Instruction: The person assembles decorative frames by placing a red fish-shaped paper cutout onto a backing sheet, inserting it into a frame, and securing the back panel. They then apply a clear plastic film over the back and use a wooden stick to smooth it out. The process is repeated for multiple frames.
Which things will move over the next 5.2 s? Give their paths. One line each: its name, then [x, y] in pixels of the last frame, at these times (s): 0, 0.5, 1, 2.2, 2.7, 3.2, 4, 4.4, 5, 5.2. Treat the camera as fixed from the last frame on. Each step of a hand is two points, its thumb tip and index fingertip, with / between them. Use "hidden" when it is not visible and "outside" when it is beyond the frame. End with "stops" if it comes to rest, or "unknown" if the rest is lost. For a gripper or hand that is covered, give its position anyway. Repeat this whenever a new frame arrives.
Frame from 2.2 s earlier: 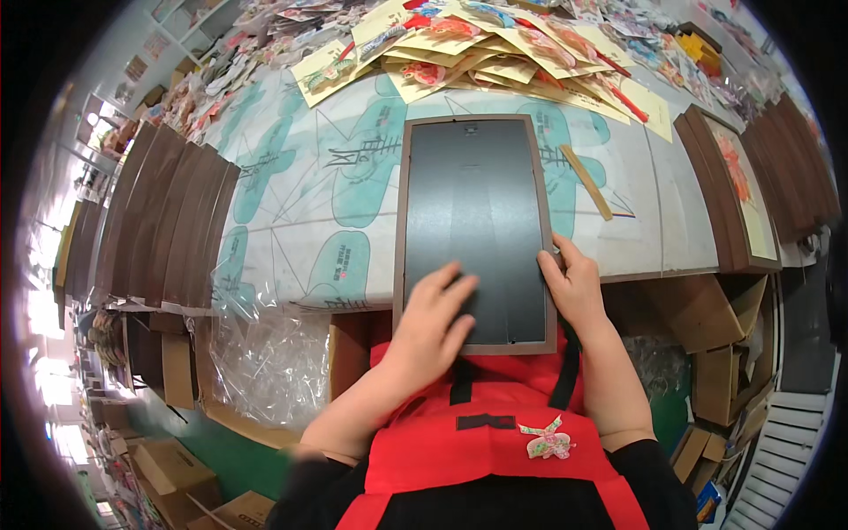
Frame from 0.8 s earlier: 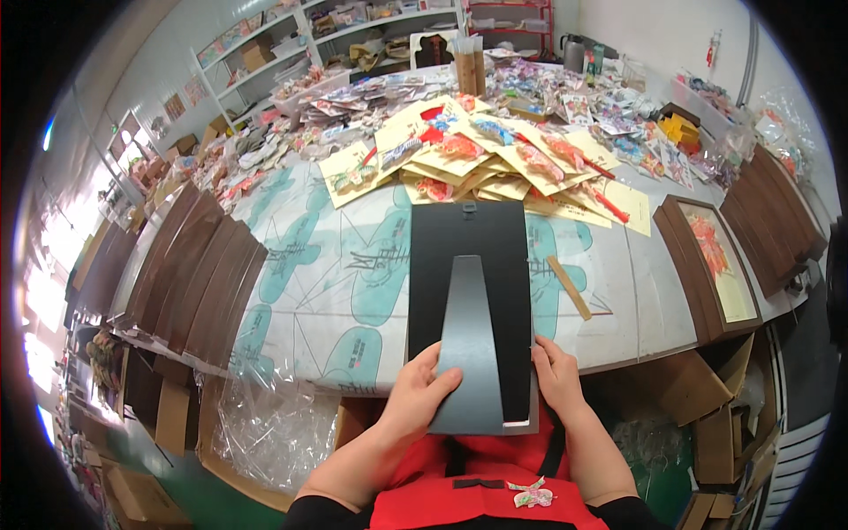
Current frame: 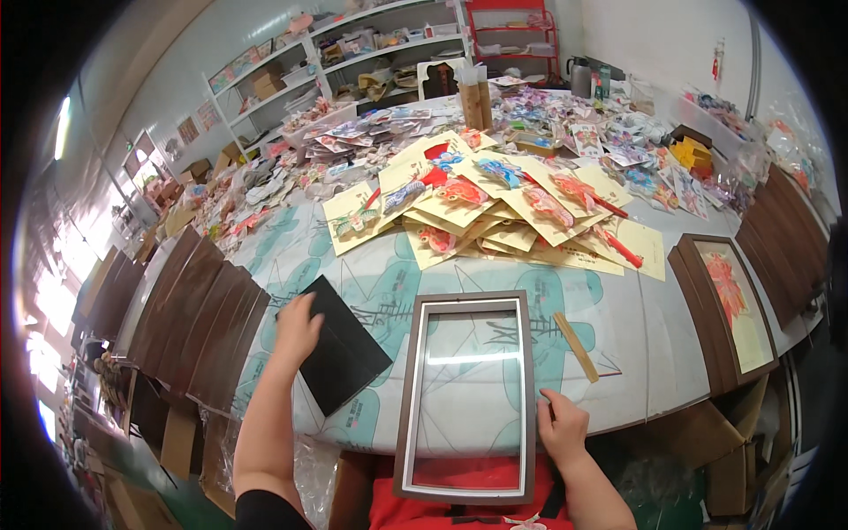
brown wooden picture frame: [470, 392] [471, 391] [465, 392] [439, 426] stops
cream card with red fish cutout: [439, 241] [452, 236] [333, 199] [410, 365] [407, 356] [401, 369] [359, 397] [334, 408] [379, 390] [372, 400]
left hand: [320, 317]/[312, 295] [466, 214]/[458, 211] [248, 197]/[252, 178] [388, 447]/[382, 432] [295, 467]/[277, 450] [345, 440]/[347, 413] [326, 440]/[323, 413] [287, 455]/[277, 398] [220, 445]/[233, 455] [270, 445]/[251, 416]
right hand: [541, 402]/[544, 393] [540, 405]/[541, 400] [540, 397]/[539, 391] [459, 416]/[453, 395] [464, 413]/[461, 387] [469, 427]/[462, 398] [434, 401]/[417, 374] [415, 442]/[409, 397] [445, 432]/[436, 397] [438, 441]/[428, 406]

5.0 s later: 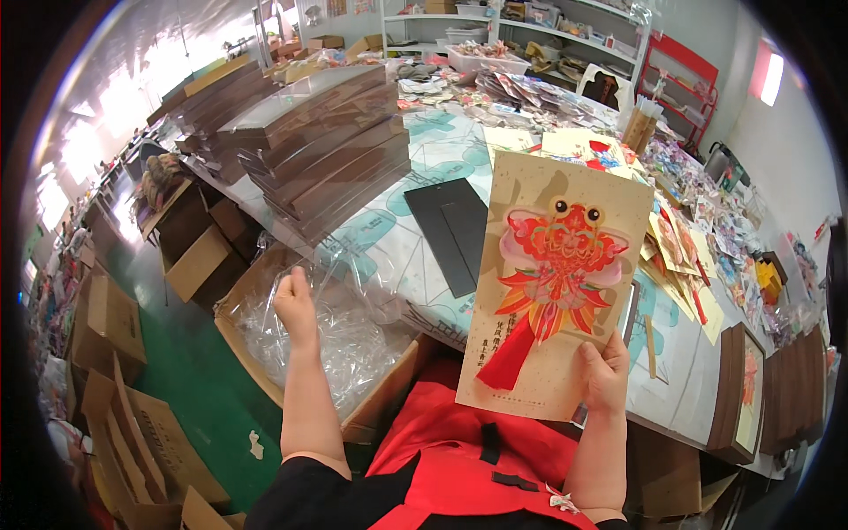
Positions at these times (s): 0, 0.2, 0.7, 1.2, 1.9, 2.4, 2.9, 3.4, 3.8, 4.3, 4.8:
cream card with red fish cutout: [553, 285] [537, 291] [514, 311] [533, 298] [406, 240] [403, 279] [580, 252] [594, 354] [581, 341] stops
left hand: [300, 271]/[306, 288] [392, 289]/[376, 255] [430, 270]/[432, 278] [360, 298]/[332, 263] [373, 320]/[374, 276] [285, 284]/[344, 253] [360, 285]/[378, 279] [396, 319]/[408, 316] unknown
right hand: [584, 344]/[589, 313] [571, 351]/[573, 319] [560, 361]/[560, 331] [567, 350]/[570, 321] [509, 300]/[523, 265] [503, 311]/[497, 306] [641, 297]/[646, 271] [638, 368]/[633, 359] [626, 353]/[623, 346] stops

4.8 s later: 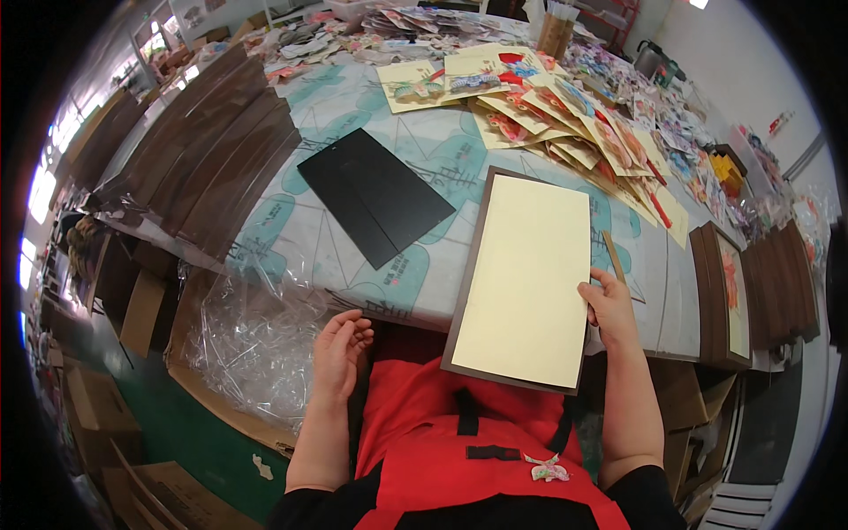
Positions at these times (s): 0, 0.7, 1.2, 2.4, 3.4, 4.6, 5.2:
brown wooden picture frame: [522, 274] [536, 282] [537, 283] [534, 280] [531, 269] stops
black back panel with stand: [374, 196] [374, 196] [374, 196] [374, 196] [374, 196] [374, 189] [369, 219]
left hand: [349, 322]/[358, 312] [468, 363]/[475, 318] [467, 358]/[476, 313] unknown
right hand: [582, 285]/[580, 273] [565, 350]/[580, 303] [550, 383]/[559, 334] [555, 375]/[554, 353] [544, 252]/[561, 224] [499, 242]/[492, 210] [615, 310]/[613, 288]

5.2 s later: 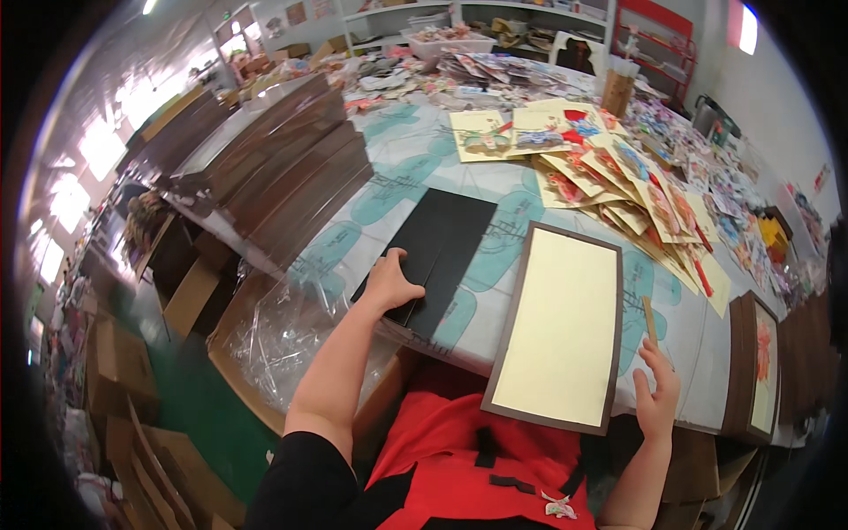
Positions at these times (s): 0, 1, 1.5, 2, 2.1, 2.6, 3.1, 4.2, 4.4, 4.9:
black back panel with stand: [428, 260] [566, 281] [577, 328] [567, 327] stops
flat wooden stick: [651, 327] [651, 327] [651, 327] [651, 327] [651, 327] [651, 327] [652, 326] [590, 254] [582, 260] [553, 265]
crumpled clear plastic film: [294, 342] [294, 342] [305, 358] [306, 358] [302, 358] [309, 360] stops
left hand: [418, 290]/[400, 253] [446, 344]/[433, 291] [343, 326]/[327, 304] [345, 348]/[342, 341] [328, 338]/[322, 331] [487, 391]/[499, 359] [538, 396]/[553, 372] [571, 386]/[578, 344] stops
right hand: [641, 375]/[642, 353] [605, 344]/[631, 305] [617, 357]/[626, 327] [607, 360]/[619, 335] [602, 359]/[615, 336] [590, 407]/[614, 363] [642, 343]/[654, 333] [587, 252]/[580, 242] [583, 268]/[579, 251] [553, 276]/[544, 259]

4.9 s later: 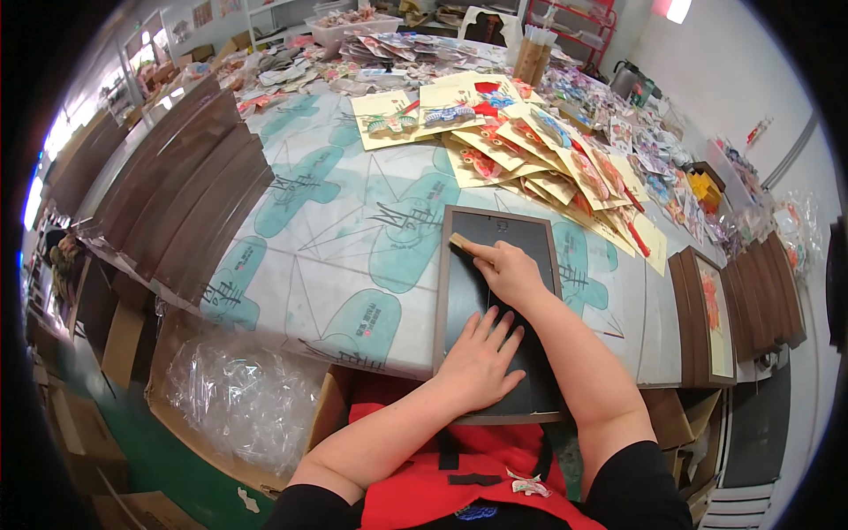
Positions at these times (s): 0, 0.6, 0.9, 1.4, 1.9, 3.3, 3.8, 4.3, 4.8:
flat wooden stick: [478, 252] [484, 259] [561, 272] [565, 293] [546, 299] [579, 365] [580, 364] [571, 348] [540, 397]
left hand: [520, 373]/[520, 327] [521, 371]/[521, 325] [521, 373]/[520, 329] [520, 375]/[520, 330] [513, 408]/[510, 361] [501, 422]/[507, 397] [511, 418]/[520, 395] [500, 417]/[514, 392] [499, 406]/[516, 371]
right hand: [479, 263]/[467, 246] [485, 266]/[469, 244] [563, 275]/[559, 256] [562, 295]/[562, 287] [547, 309]/[544, 281] [574, 346]/[570, 324] [576, 349]/[572, 332] [567, 355]/[568, 334] [534, 394]/[544, 391]

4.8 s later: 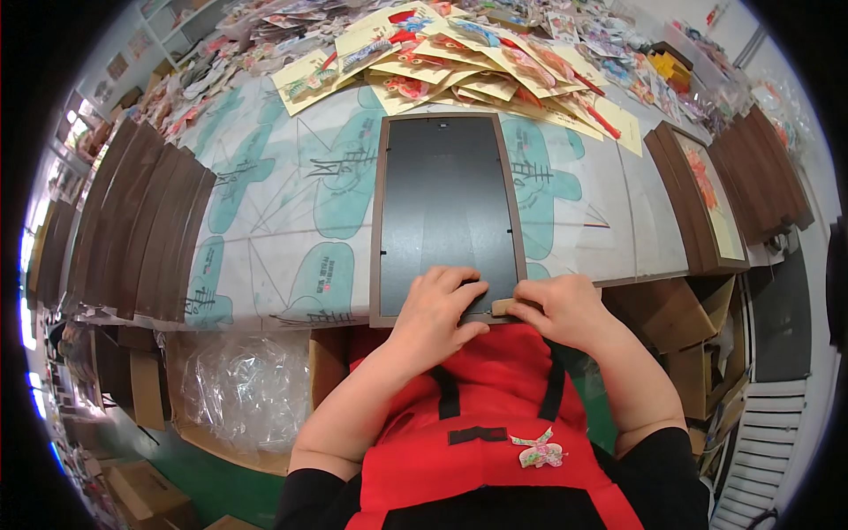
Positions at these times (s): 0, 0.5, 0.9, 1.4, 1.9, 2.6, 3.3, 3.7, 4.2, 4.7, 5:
brown wooden picture frame: [447, 215] [447, 213] [447, 213] [447, 213] [446, 212] [447, 230] [444, 222] [507, 165] [510, 216] [507, 219] [495, 212]
flat wooden stick: [519, 309] [516, 305] [546, 237] [560, 205] [560, 205] [560, 205] [560, 205] [560, 205] hidden hidden hidden
left hand: [478, 329]/[484, 285] [479, 330]/[487, 287] [479, 316]/[482, 277] [388, 252]/[372, 216] [384, 258]/[374, 216] [388, 275]/[371, 234] [390, 330]/[388, 304] [457, 342]/[458, 279] [434, 141]/[376, 103] [501, 191]/[464, 131] [578, 295]/[593, 236]
right hand: [512, 308]/[525, 302] [506, 306]/[521, 301] [534, 241]/[537, 243] [514, 228]/[514, 197] [512, 230]/[514, 199] [511, 310]/[532, 249] [490, 342]/[484, 282] [531, 293]/[556, 241] [597, 323]/[583, 271] [590, 323]/[575, 272] [579, 307]/[566, 264]

